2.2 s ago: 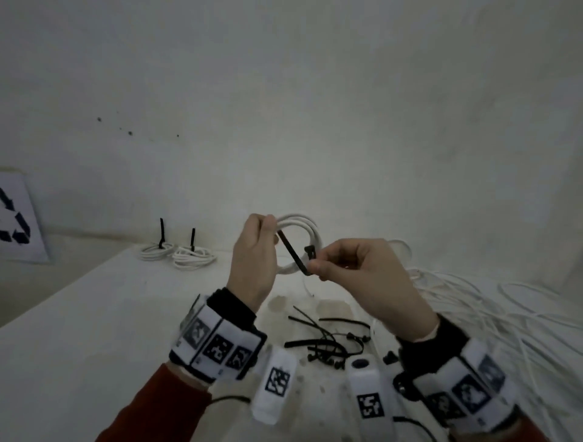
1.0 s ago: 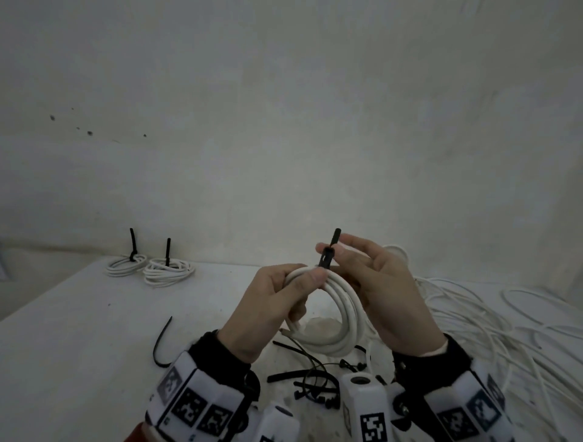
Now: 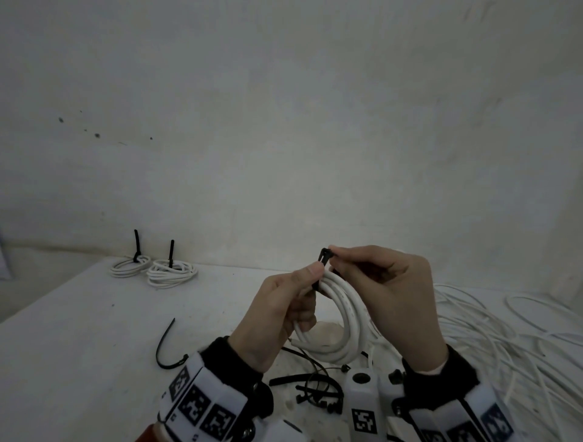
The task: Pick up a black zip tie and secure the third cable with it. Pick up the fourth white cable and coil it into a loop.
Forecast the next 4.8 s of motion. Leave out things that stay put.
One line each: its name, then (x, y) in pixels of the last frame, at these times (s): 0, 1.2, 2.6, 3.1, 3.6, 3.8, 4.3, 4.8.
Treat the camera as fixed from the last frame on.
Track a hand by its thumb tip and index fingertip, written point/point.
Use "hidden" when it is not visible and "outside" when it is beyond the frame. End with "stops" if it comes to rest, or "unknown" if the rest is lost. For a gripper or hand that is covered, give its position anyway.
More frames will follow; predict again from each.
white cable: (332, 316) (294, 278) (253, 286) (219, 283) (209, 280) (211, 279) (209, 293) (209, 293)
black zip tie: (324, 257) (306, 250) (257, 245) (222, 253) (211, 254) (213, 252) (213, 265) (213, 265)
white cable: hidden hidden hidden (426, 324) (426, 324) (426, 324) (426, 324) (405, 352)
left hand: (321, 265)/(322, 299) (313, 267)/(303, 257) (233, 253)/(242, 261) (203, 272)/(205, 272) (196, 275)/(192, 277) (209, 265)/(203, 274) (340, 314)/(342, 321) (397, 402)/(407, 401)
right hand: (335, 261)/(332, 249) (323, 266)/(313, 296) (263, 282)/(280, 258) (230, 281)/(235, 280) (223, 280)/(222, 283) (230, 270)/(234, 266) (381, 337)/(389, 332) (417, 399)/(432, 409)

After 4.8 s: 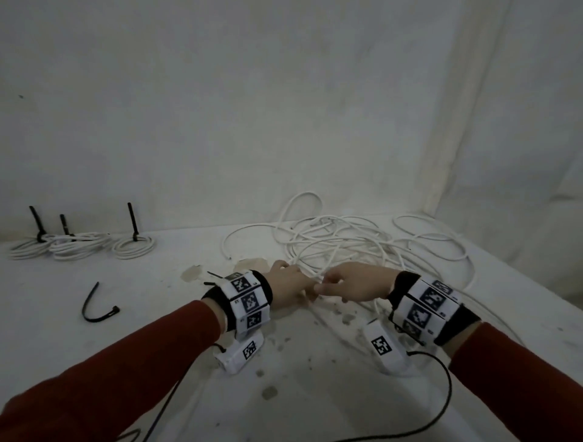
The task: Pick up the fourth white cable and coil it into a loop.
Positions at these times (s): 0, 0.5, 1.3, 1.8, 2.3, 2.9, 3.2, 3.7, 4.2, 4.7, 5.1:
white cable: (323, 273) (324, 137) (217, 102) (211, 134) (197, 151) (212, 147) (203, 149) (263, 142) (268, 179) (251, 208) (258, 193)
left hand: (305, 298)/(312, 296) (265, 113)/(270, 113) (135, 163)/(133, 155) (154, 117)/(150, 142) (29, 125)/(36, 147) (125, 104)/(125, 109) (41, 114)/(49, 125) (202, 187)/(211, 188) (172, 205)/(173, 217) (179, 211)/(182, 214) (189, 165)/(200, 163)
right hand: (312, 287)/(326, 295) (373, 190)/(380, 215) (315, 88)/(307, 92) (223, 136)/(235, 136) (302, 166)/(309, 194) (252, 162)/(257, 177) (306, 171)/(308, 195) (298, 144)/(287, 150) (364, 124)/(357, 108) (238, 202)/(229, 205) (261, 169)/(269, 215)

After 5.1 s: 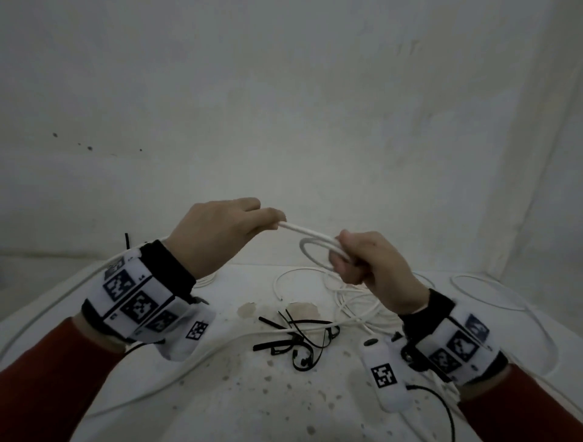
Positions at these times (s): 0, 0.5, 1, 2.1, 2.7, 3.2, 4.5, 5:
white cable: (315, 241) (397, 198) (345, 242) (315, 251) (317, 254) (428, 175) (415, 227) (438, 206)
left hand: (278, 222)/(282, 218) (284, 233)/(284, 235) (285, 253)/(297, 254) (309, 215)/(297, 249) (308, 226)/(301, 245) (275, 219)/(274, 224) (334, 208)/(321, 208) (361, 116)/(352, 122)
right hand: (338, 229)/(342, 271) (475, 179)/(472, 164) (337, 251)/(331, 261) (336, 205)/(310, 251) (334, 214)/(334, 251) (476, 170)/(466, 160) (425, 219)/(448, 250) (447, 214)/(441, 233)

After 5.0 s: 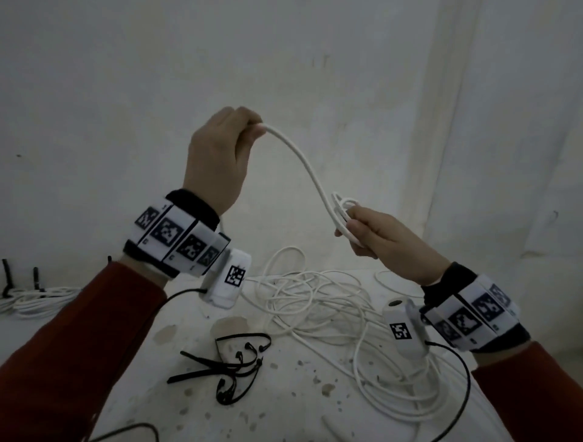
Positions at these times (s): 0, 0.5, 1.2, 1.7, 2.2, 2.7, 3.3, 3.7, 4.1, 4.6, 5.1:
white cable: (339, 211) (321, 217) (338, 146) (260, 219) (266, 236) (247, 257) (262, 260) (252, 267) (260, 265) (354, 196) (407, 166)
left hand: (258, 123)/(253, 130) (259, 93)/(251, 93) (259, 214)/(262, 208) (250, 213)/(244, 204) (267, 232)/(263, 230) (214, 182)/(237, 241) (249, 218)/(253, 248) (243, 213)/(239, 253) (267, 208)/(257, 249) (250, 229)/(249, 251) (299, 230)/(300, 243)
right hand: (348, 219)/(346, 236) (354, 172)/(330, 222) (377, 126)/(368, 123) (265, 202)/(264, 239) (273, 199)/(272, 230) (265, 225)/(260, 245) (273, 217)/(265, 239) (270, 223)/(272, 256) (279, 212)/(285, 253) (389, 175)/(384, 191) (445, 141)/(423, 142)

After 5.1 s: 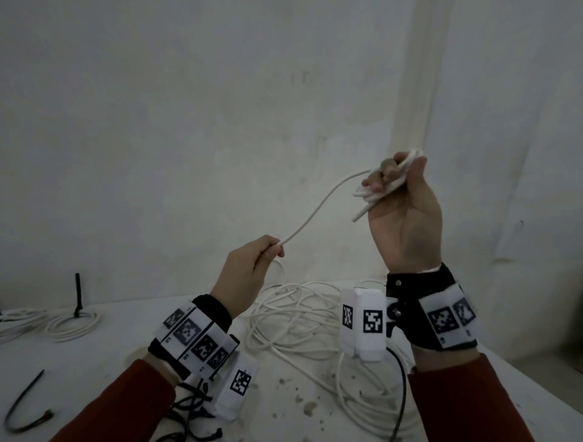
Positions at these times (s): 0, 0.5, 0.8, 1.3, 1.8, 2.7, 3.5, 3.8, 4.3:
white cable: (383, 182) (325, 188) (281, 245) (217, 256) (192, 260) (309, 223) (183, 322) (168, 321) (174, 331)
left hand: (278, 246)/(279, 259) (293, 243)/(283, 244) (265, 249)/(258, 233) (214, 241)/(221, 244) (191, 223)/(207, 228) (179, 286)/(176, 286) (142, 274)/(155, 275) (133, 297)/(175, 276) (159, 290)/(161, 322)
right hand: (416, 159)/(396, 160) (298, 207)/(303, 213) (281, 223)/(291, 270) (226, 226)/(247, 256) (209, 211)/(227, 252) (321, 197)/(310, 205) (197, 260)/(190, 338) (196, 249)/(195, 332) (204, 259)/(193, 315)

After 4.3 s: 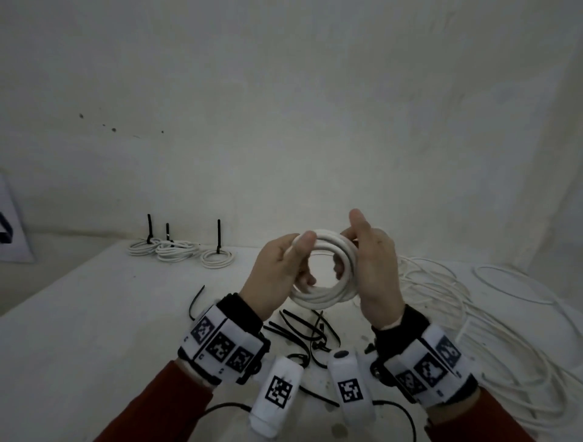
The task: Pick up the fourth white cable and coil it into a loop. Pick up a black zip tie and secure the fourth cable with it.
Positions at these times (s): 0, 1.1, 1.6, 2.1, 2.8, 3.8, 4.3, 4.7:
white cable: (323, 269) (294, 295) (280, 297) (272, 297) (272, 298) (314, 294) (313, 290) (331, 278)
black zip tie: (314, 396) (314, 396) (314, 396) (295, 386) (290, 349) (318, 259) (329, 239) (357, 210)
left hand: (316, 231)/(313, 259) (280, 267)/(282, 286) (261, 271)/(266, 291) (254, 271)/(258, 293) (254, 272)/(258, 292) (301, 256)/(310, 281) (319, 261)/(314, 278) (331, 254)/(335, 264)
right hand: (351, 211)/(336, 259) (315, 286)/(317, 302) (307, 371)/(314, 365) (290, 379)/(298, 364) (308, 327)/(314, 328) (316, 270)/(317, 261) (329, 275)/(346, 259) (342, 222)/(346, 218)

